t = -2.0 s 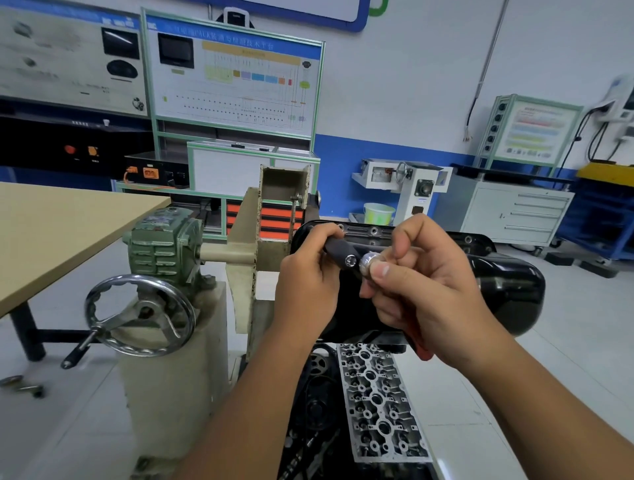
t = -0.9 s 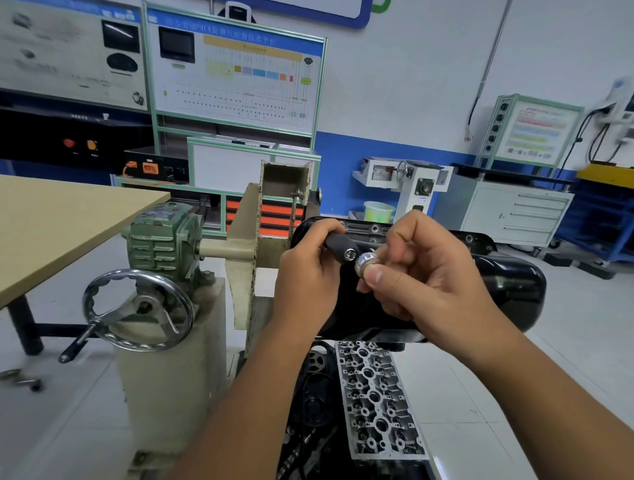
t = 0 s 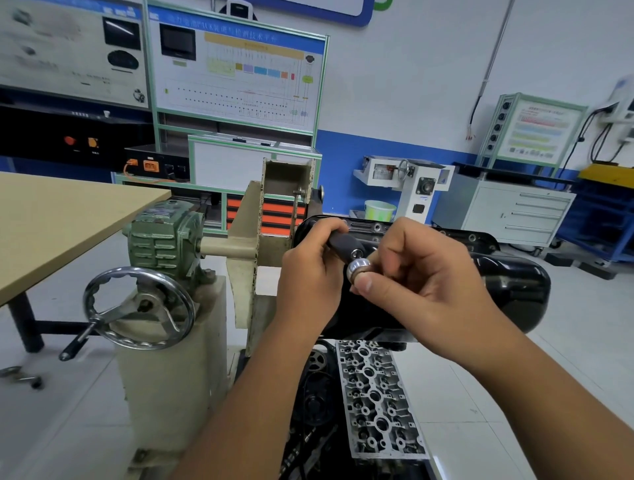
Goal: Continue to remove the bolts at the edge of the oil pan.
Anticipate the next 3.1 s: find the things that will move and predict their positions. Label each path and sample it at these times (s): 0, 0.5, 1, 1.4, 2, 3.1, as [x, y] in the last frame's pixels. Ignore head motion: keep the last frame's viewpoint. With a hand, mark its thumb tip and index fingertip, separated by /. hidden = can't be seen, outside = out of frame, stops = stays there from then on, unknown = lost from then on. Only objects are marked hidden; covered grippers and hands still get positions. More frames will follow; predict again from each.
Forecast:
red-handled ratchet wrench: [363, 270] [356, 275] [360, 269] [392, 332] [384, 321] [356, 306]
black-handled socket driver: [343, 243] [344, 248] [342, 251] [343, 246] [324, 247] [326, 264]
left hand: [335, 256]/[348, 233] [336, 254]/[349, 236] [336, 257]/[348, 234] [340, 252]/[350, 234] [333, 256]/[345, 240] [341, 251]/[337, 278]
right hand: [359, 276]/[395, 276] [357, 280]/[399, 294] [358, 269]/[405, 261] [362, 266]/[406, 272] [337, 268]/[326, 255] [363, 296]/[315, 272]

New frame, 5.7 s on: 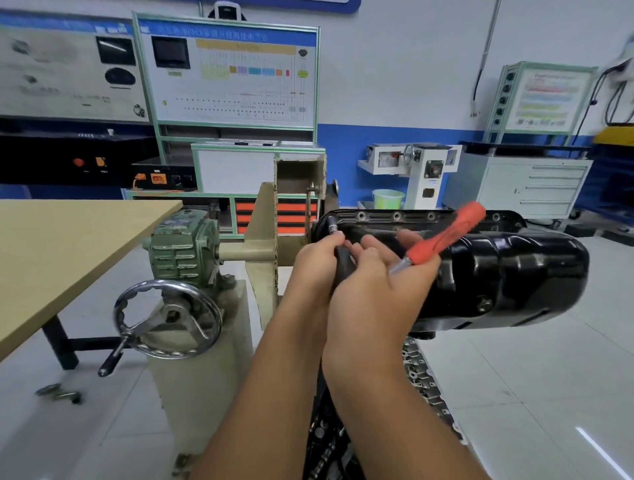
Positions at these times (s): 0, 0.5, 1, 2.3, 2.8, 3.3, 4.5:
red-handled ratchet wrench: hidden hidden [299, 259] [504, 235] [470, 200] [374, 184] [342, 183]
black-handled socket driver: [343, 257] [337, 245] [331, 232] [393, 256] [375, 243] [349, 230] hidden

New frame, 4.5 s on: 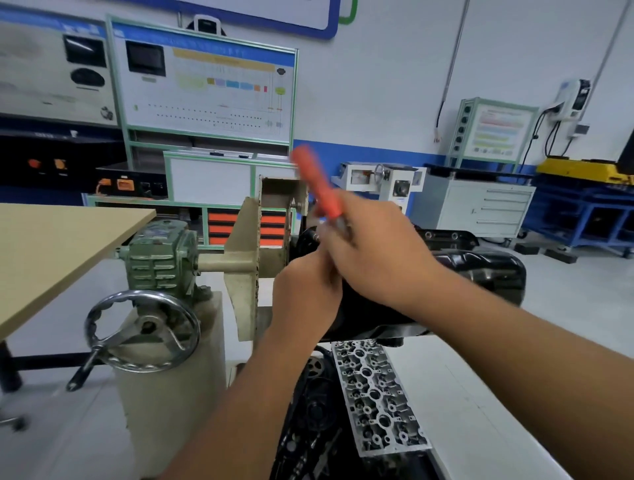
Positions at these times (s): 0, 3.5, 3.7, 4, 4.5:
red-handled ratchet wrench: [329, 205] [386, 202] [326, 200] [299, 245] [414, 222]
left hand: [329, 263]/[333, 274] [367, 267]/[360, 263] [357, 265]/[353, 256] [346, 271]/[346, 268] [306, 249]/[316, 238]
right hand: [325, 220]/[326, 221] [354, 226]/[383, 159] [327, 231]/[333, 181] [315, 272]/[282, 241] [366, 259]/[371, 261]

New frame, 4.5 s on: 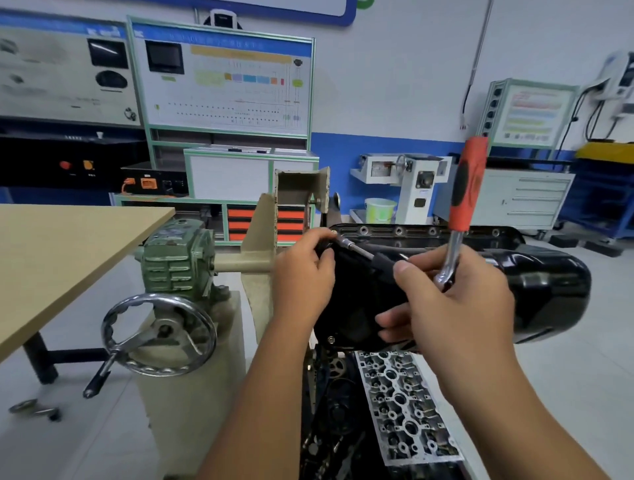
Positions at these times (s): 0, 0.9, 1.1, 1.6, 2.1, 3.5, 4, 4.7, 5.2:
red-handled ratchet wrench: [460, 220] [473, 160] [463, 174] [462, 176] [462, 176] [459, 174] [462, 172] [461, 174] [467, 168]
black-handled socket driver: [381, 262] [392, 168] [385, 184] stops
left hand: [327, 250]/[339, 237] [332, 233]/[338, 217] [331, 236]/[340, 226] [329, 239]/[343, 225] [330, 237]/[343, 227] stops
right hand: [398, 264]/[406, 268] [424, 174]/[419, 175] [417, 187]/[413, 188] [419, 186]/[426, 182] [416, 187]/[414, 189] [414, 186]/[412, 188] [415, 186]/[412, 190] [414, 186]/[411, 189] [414, 182]/[410, 185]

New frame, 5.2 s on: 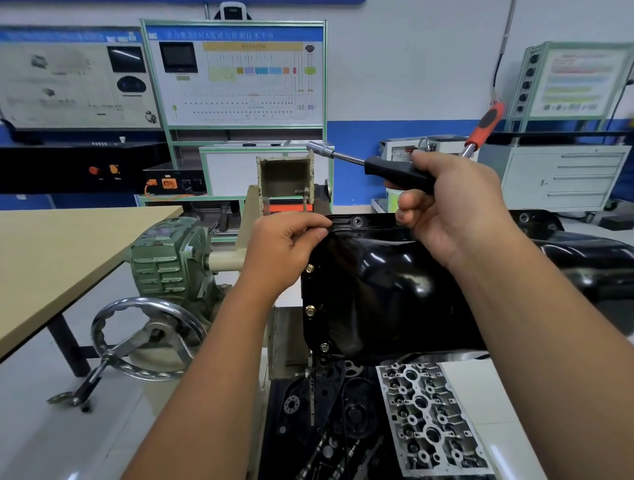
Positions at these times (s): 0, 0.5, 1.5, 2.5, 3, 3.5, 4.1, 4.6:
red-handled ratchet wrench: [477, 137] [544, 129] [431, 162] [273, 206] [262, 194] [266, 230] [443, 145] [397, 117]
black-handled socket driver: [372, 166] [396, 182] [351, 247] [298, 253] [289, 258] [298, 257] [344, 240] [347, 232]
left hand: [320, 228]/[327, 220] [319, 229]/[324, 218] [326, 255]/[323, 218] [340, 251]/[340, 236] [327, 262]/[337, 240] [339, 259]/[339, 242] [336, 262]/[330, 221] [333, 262]/[322, 218]
right hand: [410, 160]/[407, 164] [440, 179]/[466, 183] [383, 236]/[395, 246] [306, 252]/[279, 254] [294, 252]/[258, 248] [318, 265]/[297, 274] [341, 215]/[335, 220] [340, 182]/[344, 220]

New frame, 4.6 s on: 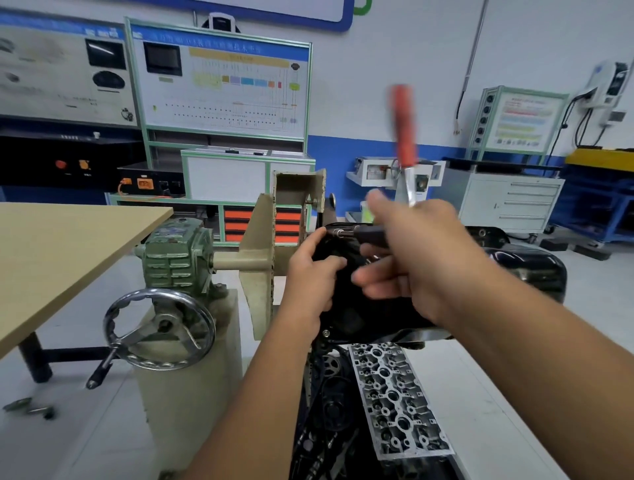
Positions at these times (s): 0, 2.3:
red-handled ratchet wrench: [407, 158] [375, 200]
black-handled socket driver: [367, 235] [347, 240]
left hand: [341, 261]/[332, 224] [367, 265]/[376, 263]
right hand: [364, 199]/[363, 226] [333, 237]/[375, 224]

